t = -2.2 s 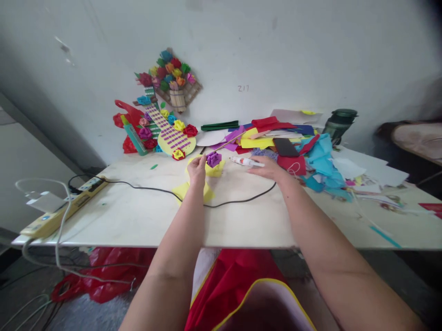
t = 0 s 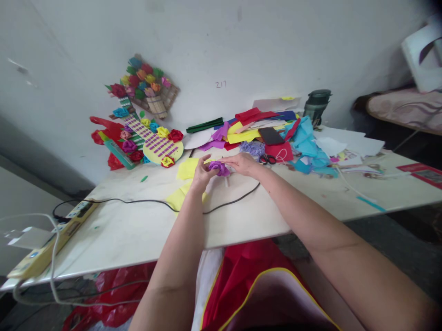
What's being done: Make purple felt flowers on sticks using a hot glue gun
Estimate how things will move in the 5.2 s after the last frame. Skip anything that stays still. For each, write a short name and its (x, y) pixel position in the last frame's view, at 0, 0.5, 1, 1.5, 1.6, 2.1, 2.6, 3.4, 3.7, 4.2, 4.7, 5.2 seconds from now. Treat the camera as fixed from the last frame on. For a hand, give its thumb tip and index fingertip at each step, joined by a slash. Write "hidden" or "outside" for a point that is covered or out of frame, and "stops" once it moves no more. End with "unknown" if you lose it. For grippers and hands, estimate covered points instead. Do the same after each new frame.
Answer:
left hand: (221, 169)/(211, 156) (218, 168)/(216, 164) (217, 169)/(214, 161) (216, 169)/(212, 161) (216, 168)/(212, 161) (215, 168)/(211, 160) (215, 168)/(213, 161) (216, 169)/(213, 161) stops
right hand: (227, 163)/(217, 161) (229, 162)/(217, 158) (224, 162)/(221, 156) (224, 160)/(225, 162) (224, 160)/(225, 162) (224, 161)/(224, 162) (222, 161)/(217, 161) (222, 161)/(219, 162) (222, 161)/(220, 162) (222, 161)/(225, 165) (222, 160)/(227, 165) (222, 162)/(220, 163)

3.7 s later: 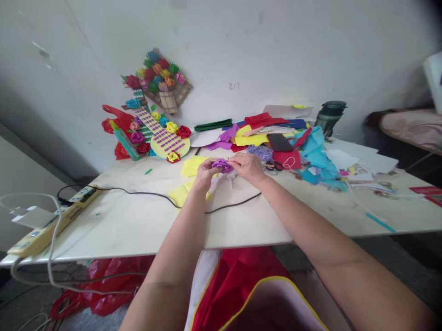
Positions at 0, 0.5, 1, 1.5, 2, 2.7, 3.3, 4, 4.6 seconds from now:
right hand: (229, 162)/(226, 163) (229, 161)/(231, 166) (229, 161)/(233, 166) (229, 163)/(226, 164) (229, 162)/(233, 166) (229, 163)/(228, 165) (230, 161)/(236, 165) (232, 164)/(231, 163) (231, 162)/(229, 162)

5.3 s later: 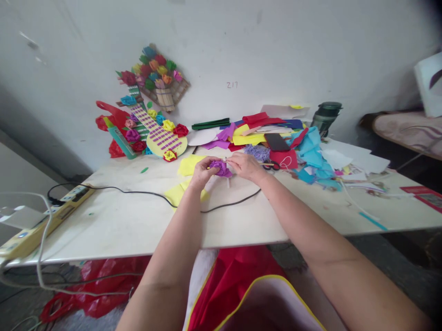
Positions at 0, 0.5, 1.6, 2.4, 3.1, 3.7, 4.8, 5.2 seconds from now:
thin wooden stick: (251, 162) (250, 161) (254, 160) (253, 160) (246, 159) (245, 158) (241, 162) (238, 163)
left hand: (219, 170)/(219, 162) (219, 169)/(219, 162) (218, 169)/(219, 162) (217, 166)/(212, 153) (218, 164)/(212, 152) (225, 169)/(223, 156) (223, 167)/(224, 166) (218, 168)/(217, 170)
right hand: (230, 162)/(225, 163) (231, 162)/(231, 164) (232, 162)/(229, 162) (236, 158)/(235, 160) (227, 160)/(232, 162) (233, 158)/(237, 161) (227, 164)/(235, 166) (227, 165)/(226, 163)

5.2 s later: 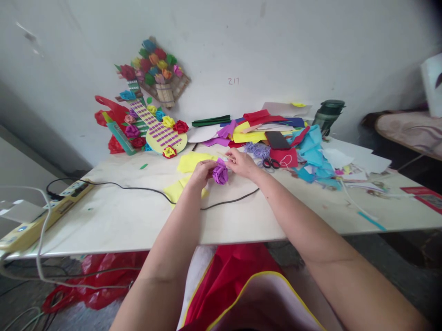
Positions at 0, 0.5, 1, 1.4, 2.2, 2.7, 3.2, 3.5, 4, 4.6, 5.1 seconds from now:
left hand: (218, 165)/(216, 167) (210, 165)/(211, 158) (216, 158)/(217, 160) (219, 161)/(219, 162) (221, 160)/(220, 163) (219, 161)/(219, 163) (221, 158)/(218, 164) (221, 155)/(219, 164) (218, 155)/(217, 164) (215, 152)/(214, 160) (216, 154)/(214, 161)
right hand: (226, 162)/(226, 160) (226, 161)/(232, 168) (227, 160)/(232, 165) (224, 162)/(229, 166) (225, 161)/(228, 167) (224, 161)/(226, 166) (223, 162)/(228, 168) (223, 161)/(228, 166) (224, 160)/(226, 166) (229, 158)/(227, 162) (226, 158)/(229, 162)

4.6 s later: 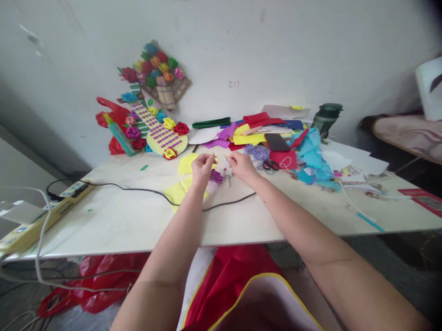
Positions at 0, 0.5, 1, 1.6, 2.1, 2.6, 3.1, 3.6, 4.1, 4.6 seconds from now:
purple felt flower: (216, 177) (216, 177) (216, 177) (220, 175) (222, 178) (225, 170) (242, 163) (241, 157) (239, 160) (233, 166)
thin wooden stick: (235, 164) (237, 164) (233, 162) (230, 163) (228, 168) (236, 162) (253, 150) (253, 146) (253, 146) (245, 153)
left hand: (215, 153)/(214, 161) (217, 155)/(214, 162) (204, 148)/(203, 159) (196, 144)/(198, 159) (197, 147)/(196, 159) (191, 146)/(189, 159) (186, 150)/(186, 155) (212, 155)/(207, 165) (219, 159)/(212, 168) (211, 166)/(205, 167)
right hand: (229, 160)/(228, 163) (226, 159)/(229, 163) (227, 165)/(228, 168) (229, 173)/(218, 166) (224, 177)/(221, 173) (228, 169)/(229, 165) (242, 156)/(246, 153) (243, 153)/(246, 151) (242, 152)/(245, 152) (234, 159)/(235, 157)

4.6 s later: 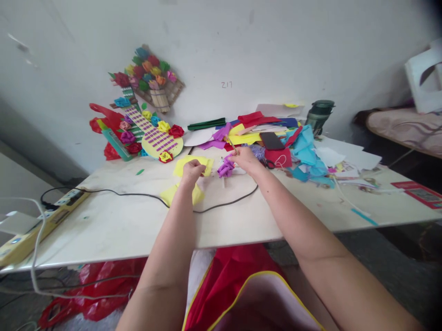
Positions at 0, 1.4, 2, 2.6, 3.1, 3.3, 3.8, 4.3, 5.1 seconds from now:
purple felt flower: (226, 167) (215, 172) (214, 175) stops
thin wooden stick: (239, 154) (227, 155) (227, 161) stops
left hand: (206, 168)/(200, 169) (213, 165)/(212, 169) (214, 167)/(213, 171) (215, 168)/(215, 170) (216, 168)/(215, 171) (215, 166)/(215, 169) (219, 161)/(215, 171) stops
right hand: (229, 160)/(230, 158) (222, 150)/(224, 159) (223, 164)/(218, 163) (224, 168)/(218, 165) (221, 168)/(216, 167) (222, 168)/(216, 167) (221, 168)/(216, 169) (219, 166)/(225, 173) (219, 165)/(221, 172)

